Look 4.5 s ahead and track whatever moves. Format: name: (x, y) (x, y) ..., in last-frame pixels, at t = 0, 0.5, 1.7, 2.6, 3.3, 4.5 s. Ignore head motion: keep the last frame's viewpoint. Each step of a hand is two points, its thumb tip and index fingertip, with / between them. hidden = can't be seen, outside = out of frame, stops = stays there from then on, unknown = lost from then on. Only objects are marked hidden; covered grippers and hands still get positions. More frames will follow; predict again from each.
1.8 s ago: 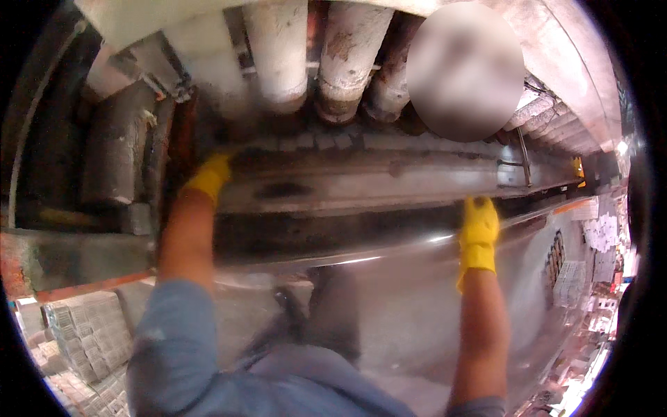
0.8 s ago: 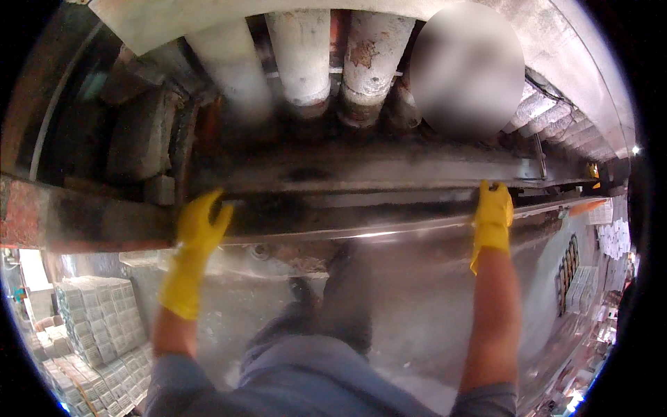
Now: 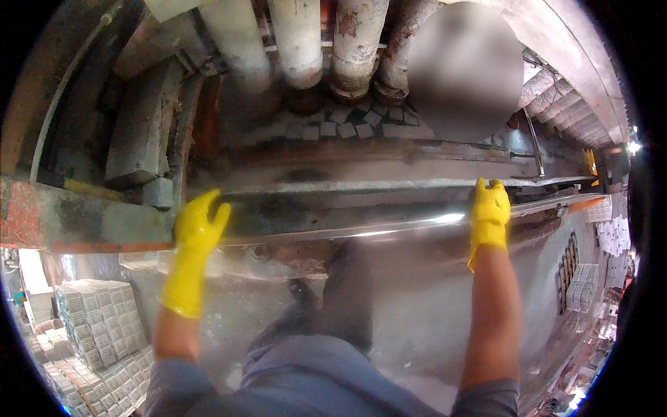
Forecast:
left hand: (226, 207)/(215, 192) (225, 221)/(215, 204) (256, 217)/(242, 206) (229, 198)/(221, 185) (231, 189)/(220, 173) (226, 136)/(219, 123)
right hand: (479, 179)/(492, 181) (477, 189)/(492, 190) (478, 191)/(480, 194) (479, 187)/(490, 190) (484, 174)/(499, 177) (477, 131)/(491, 137)

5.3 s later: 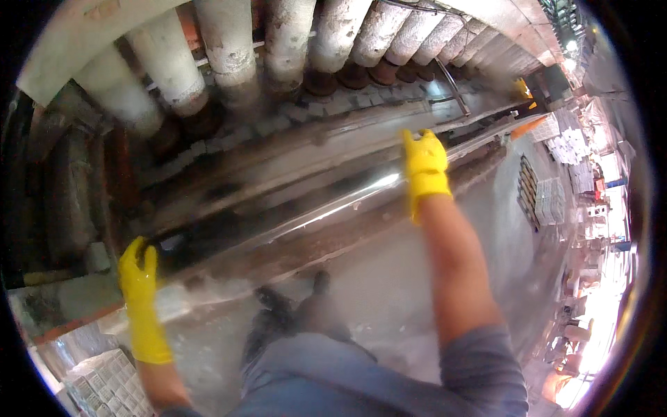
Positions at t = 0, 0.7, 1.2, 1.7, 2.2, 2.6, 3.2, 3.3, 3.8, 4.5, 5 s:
left hand: (150, 249)/(140, 238) (137, 255)/(127, 255) (139, 251)/(131, 252) (139, 252)/(134, 254) (138, 249)/(132, 250) (136, 248)/(130, 249) (133, 243)/(126, 247) (132, 241)/(125, 246) (128, 231)/(121, 235) (122, 201)/(113, 208) (121, 199)/(111, 206)
right hand: (405, 131)/(423, 131) (440, 132)/(453, 130) (442, 130)/(452, 130) (442, 133)/(453, 129) (443, 130)/(452, 125) (439, 127)/(450, 124) (436, 113)/(446, 109) (434, 110)/(444, 108) (427, 101)/(434, 99) (414, 78)/(423, 79) (412, 78)/(419, 79)

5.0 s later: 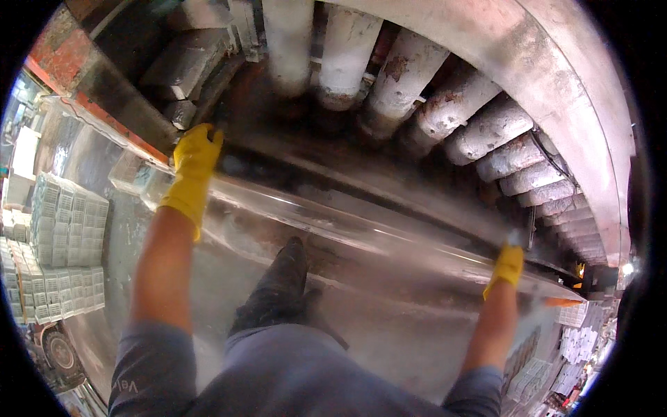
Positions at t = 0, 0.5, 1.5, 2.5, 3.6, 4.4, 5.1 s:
left hand: (219, 132)/(207, 126) (210, 144)/(200, 137) (203, 163)/(193, 155) (194, 186)/(186, 177) (199, 164)/(191, 156) (210, 145)/(200, 139) (221, 124)/(210, 120)
right hand: (504, 239)/(508, 244) (498, 255)/(502, 259) (490, 278)/(497, 280) (481, 302)/(489, 304) (490, 285)/(496, 287) (501, 267)/(506, 270) (503, 245)/(509, 252)

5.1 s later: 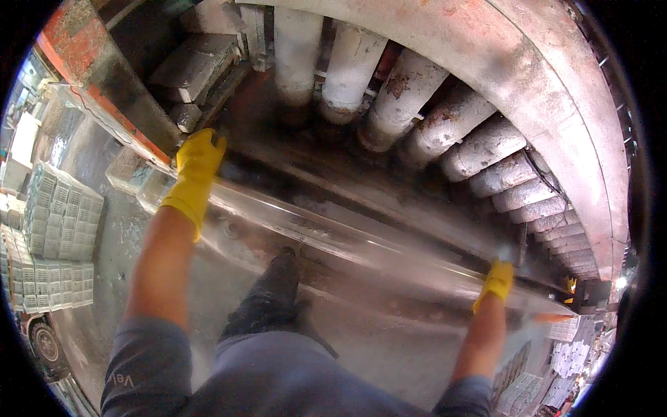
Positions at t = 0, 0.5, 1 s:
left hand: (223, 138)/(212, 133) (241, 129)/(231, 132) (244, 129)/(238, 133)
right hand: (495, 257)/(500, 263) (503, 243)/(514, 243) (479, 246)/(481, 232)

